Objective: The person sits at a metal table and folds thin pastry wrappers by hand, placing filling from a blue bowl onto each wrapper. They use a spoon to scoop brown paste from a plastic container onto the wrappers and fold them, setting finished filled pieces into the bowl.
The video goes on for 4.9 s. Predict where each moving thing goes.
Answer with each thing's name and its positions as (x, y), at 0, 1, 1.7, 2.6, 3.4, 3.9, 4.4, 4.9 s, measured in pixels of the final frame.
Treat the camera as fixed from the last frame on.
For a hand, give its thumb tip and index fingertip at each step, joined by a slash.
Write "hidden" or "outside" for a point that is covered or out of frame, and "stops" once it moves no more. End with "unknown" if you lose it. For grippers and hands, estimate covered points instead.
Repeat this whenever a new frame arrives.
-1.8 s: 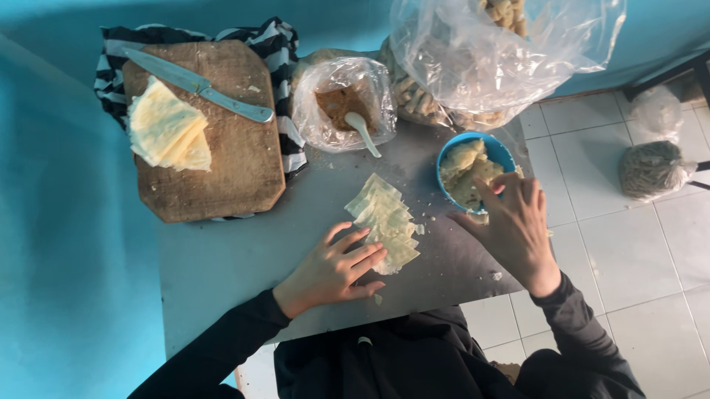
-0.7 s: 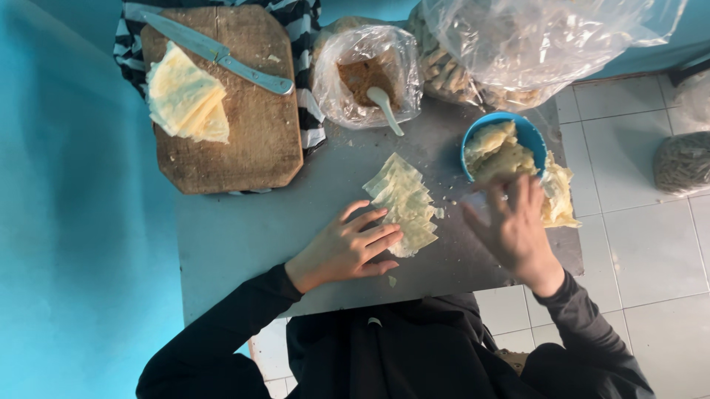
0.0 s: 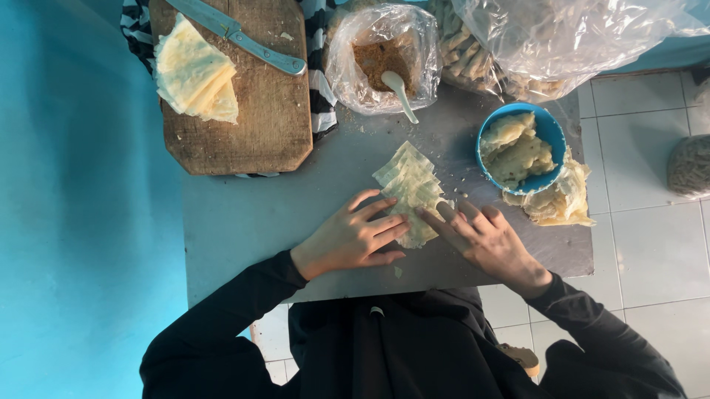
left hand: (402, 256)/(407, 224) (403, 255)/(408, 224) (403, 254)/(408, 224) (403, 255)/(408, 221) (393, 221)/(395, 190) (392, 217)/(400, 196) (394, 226)/(400, 208) (391, 222)/(403, 196)
right hand: (456, 231)/(422, 211) (444, 225)/(415, 202) (466, 211)/(428, 191) (451, 206)/(414, 168) (456, 199)/(423, 165) (429, 252)/(407, 231) (436, 260)/(413, 237) (450, 250)/(433, 228)

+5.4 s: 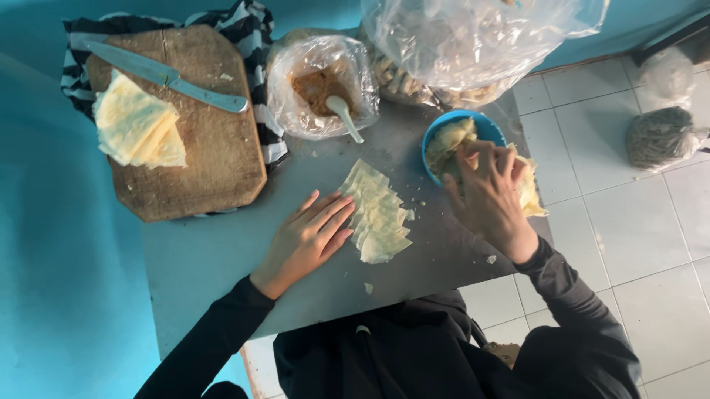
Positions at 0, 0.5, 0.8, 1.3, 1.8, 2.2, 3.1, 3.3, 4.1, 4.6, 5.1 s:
right hand: (447, 181)/(458, 149) (444, 198)/(442, 172) (444, 194)/(444, 176) (439, 208)/(439, 175) (404, 199)/(369, 178) (415, 207)/(377, 172) (482, 169)/(463, 149) (479, 168)/(458, 153) (415, 196)/(374, 165) (416, 185)/(379, 158) (415, 197)/(370, 166)

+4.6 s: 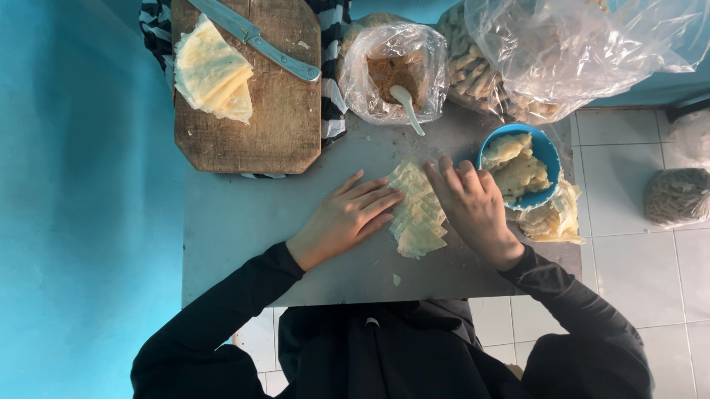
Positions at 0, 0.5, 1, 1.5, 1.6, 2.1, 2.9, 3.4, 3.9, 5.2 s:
right hand: (452, 192)/(423, 158) (448, 204)/(411, 164) (448, 184)/(411, 154) (454, 184)/(439, 157) (472, 201)/(475, 174) (491, 204)/(489, 189) (481, 215)/(488, 189) (439, 190)/(415, 155) (447, 183)/(427, 147) (461, 237)/(500, 209)

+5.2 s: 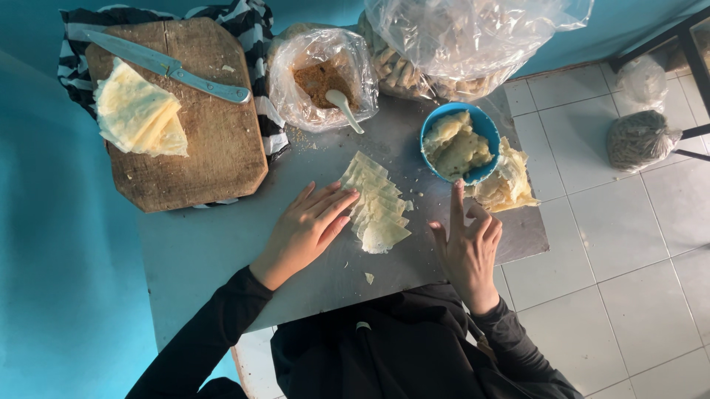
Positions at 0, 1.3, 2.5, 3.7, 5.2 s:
white plastic spoon: (344, 107) (344, 107) (344, 107) (344, 97) (355, 91)
right hand: (429, 221)/(459, 187) (429, 208)/(449, 171) (398, 201)/(448, 160) (362, 121)/(348, 104) (370, 75)/(362, 80)

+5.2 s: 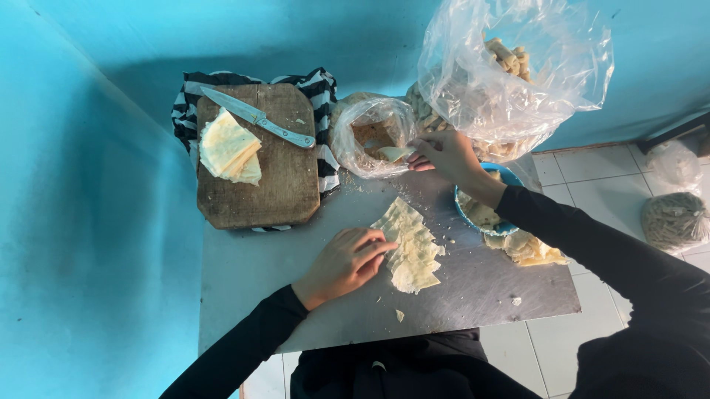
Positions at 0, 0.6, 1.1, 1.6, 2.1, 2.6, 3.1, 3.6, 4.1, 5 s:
white plastic spoon: (401, 152) (391, 143) (398, 147) (398, 149) (417, 211) (433, 275) (421, 279) (426, 288) (451, 276) (388, 157)
left hand: (380, 260)/(395, 245) (381, 290)/(398, 265) (382, 291)/(394, 276) (383, 289)/(394, 279) (381, 290)/(391, 285) (391, 292)/(395, 284) (393, 287)/(392, 280) (392, 287)/(392, 282) (393, 288)/(393, 282) (393, 294)/(407, 279)
right hand: (415, 140)/(406, 143) (410, 133)/(400, 138) (418, 142)/(410, 141) (419, 143)/(411, 143) (459, 207)/(446, 207) (467, 273)/(454, 269) (459, 298)/(453, 281) (462, 318)/(451, 298) (489, 282)/(477, 272) (447, 273)/(439, 265)

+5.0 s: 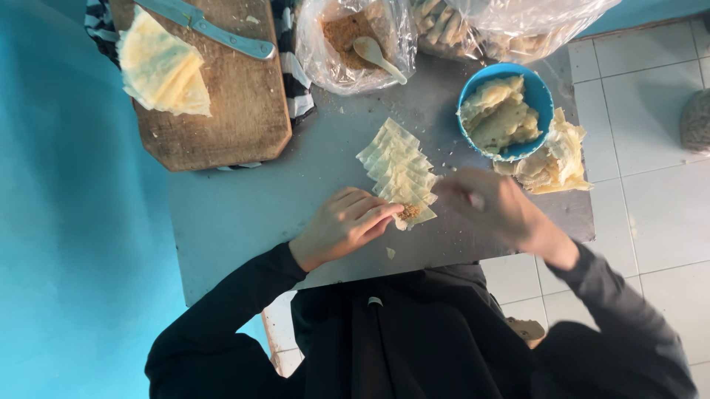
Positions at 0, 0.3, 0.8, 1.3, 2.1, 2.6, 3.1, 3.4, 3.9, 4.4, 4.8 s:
left hand: (386, 221)/(400, 206) (389, 219)/(402, 205) (389, 228)/(407, 207) (384, 230)/(402, 214) (386, 239)/(398, 221) (388, 234)/(393, 221) (394, 227)/(389, 218) (395, 222)/(395, 213) stops
right hand: (445, 196)/(437, 187) (441, 226)/(441, 208) (452, 229)/(437, 210) (434, 229)/(430, 210) (423, 259)/(416, 217) (441, 240)/(417, 225) (445, 236)/(420, 222) (438, 233)/(418, 219) (420, 218)/(425, 207) (426, 233)/(416, 214) (415, 228)/(412, 210)

